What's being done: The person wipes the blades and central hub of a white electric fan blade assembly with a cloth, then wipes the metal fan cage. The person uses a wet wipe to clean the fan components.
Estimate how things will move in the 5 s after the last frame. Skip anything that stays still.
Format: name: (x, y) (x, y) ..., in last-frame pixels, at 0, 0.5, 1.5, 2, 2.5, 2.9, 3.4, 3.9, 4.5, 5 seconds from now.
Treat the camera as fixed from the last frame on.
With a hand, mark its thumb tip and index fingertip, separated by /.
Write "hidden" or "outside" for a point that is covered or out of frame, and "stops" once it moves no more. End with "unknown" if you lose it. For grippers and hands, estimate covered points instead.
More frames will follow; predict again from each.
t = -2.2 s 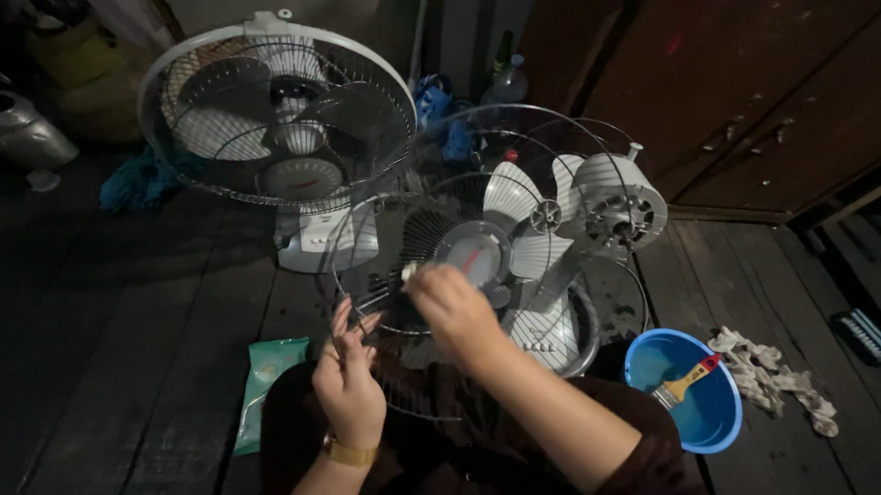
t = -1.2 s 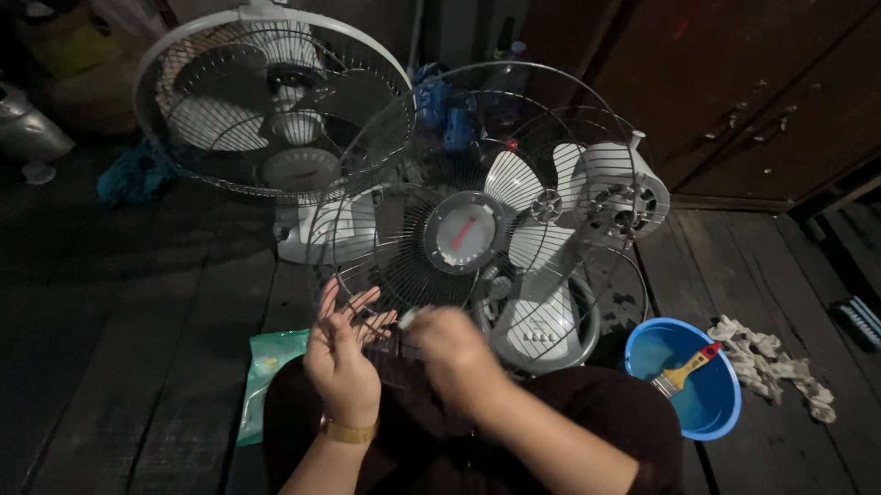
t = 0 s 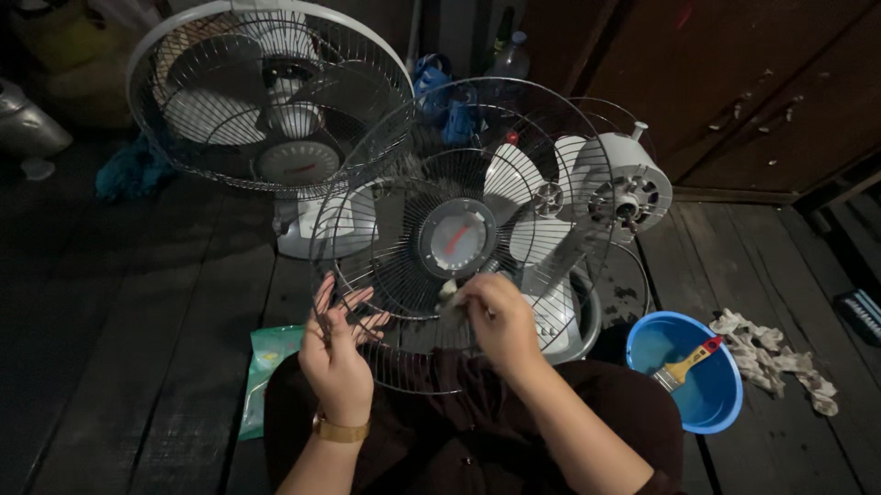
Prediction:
wire fan cage with grey badge: (458, 237) (463, 236) (497, 262) (403, 226) (430, 267) (431, 276) (419, 241) (392, 252) (376, 256) (374, 261)
crumpled white wet wipe: (449, 292) (430, 287) (617, 274) (452, 277) (459, 175) (492, 116) (547, 148) (499, 187) (483, 167) (448, 200)
left hand: (331, 309)/(334, 278) (339, 307)/(342, 277) (415, 285)/(407, 265) (464, 337)/(481, 322) (456, 370)/(472, 347) (459, 380)/(467, 334) (312, 237)/(358, 234) (251, 210)/(278, 199) (394, 131)/(376, 124) (375, 139)/(360, 129)
right hand: (464, 305)/(460, 294) (444, 312)/(430, 302) (622, 289)/(637, 268) (461, 296)/(452, 275) (486, 199)/(468, 184) (527, 149)/(511, 135) (547, 152)/(544, 143) (507, 191)/(498, 182) (496, 184)/(491, 159) (457, 224)/(442, 205)

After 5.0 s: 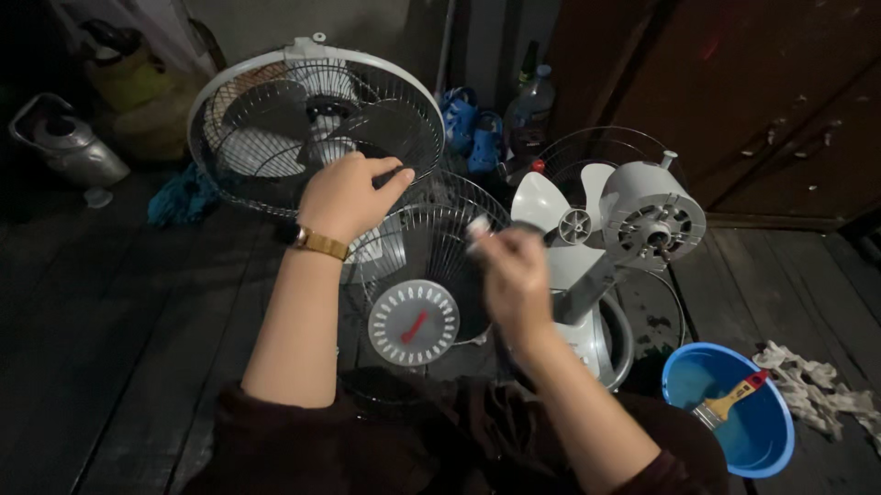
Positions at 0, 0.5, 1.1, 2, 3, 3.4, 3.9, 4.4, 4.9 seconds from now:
wire fan cage with grey badge: (406, 289) (413, 288) (416, 289) (412, 296) (436, 310) (445, 310) (477, 339) (498, 359) (520, 381)
crumpled white wet wipe: (478, 231) (436, 285) (447, 264) (458, 210) (472, 212) (456, 305) (504, 316) (531, 317) (535, 321)
left hand: (409, 174)/(395, 165) (405, 176)/(392, 167) (402, 179)/(390, 169) (411, 178)/(397, 166) (451, 193)/(438, 181) (469, 194)/(456, 186) (531, 216)/(507, 239) (571, 230)/(533, 263) (596, 245)/(566, 273)
right hand: (486, 254)/(472, 236) (451, 303)/(435, 278) (456, 281)/(443, 262) (467, 226)/(452, 210) (493, 230)/(473, 207) (467, 332)/(450, 310) (511, 334)/(496, 312) (543, 340)/(532, 323) (575, 300)/(558, 281)

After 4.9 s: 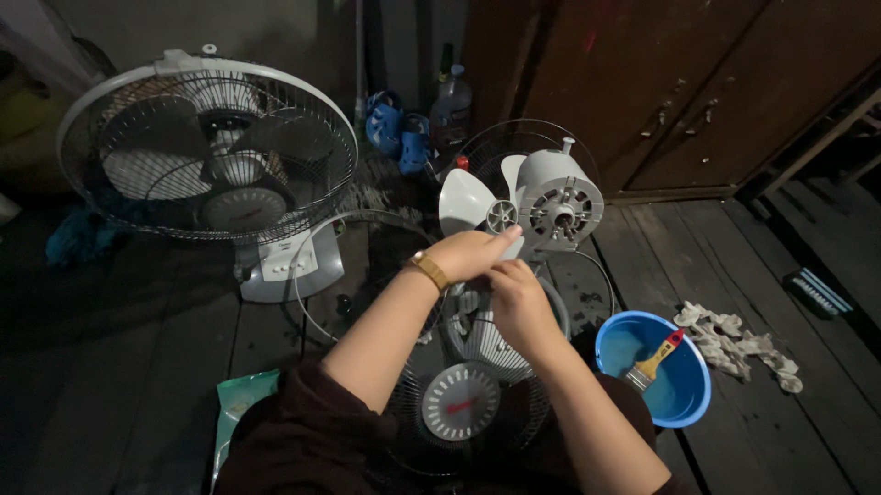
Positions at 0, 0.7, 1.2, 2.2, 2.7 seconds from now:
wire fan cage with grey badge: (460, 374) (455, 361) (453, 332) stops
crumpled white wet wipe: (463, 313) (470, 318) (461, 329) (436, 250) (431, 261)
left hand: (513, 233)/(494, 263) (381, 284)/(386, 272) (400, 238)/(402, 233) (392, 249)/(394, 243) (390, 248)/(393, 242)
right hand: (499, 287)/(480, 271) (487, 332)/(471, 312) (466, 343)/(459, 325) (451, 268)/(435, 252) (449, 282)/(429, 266)

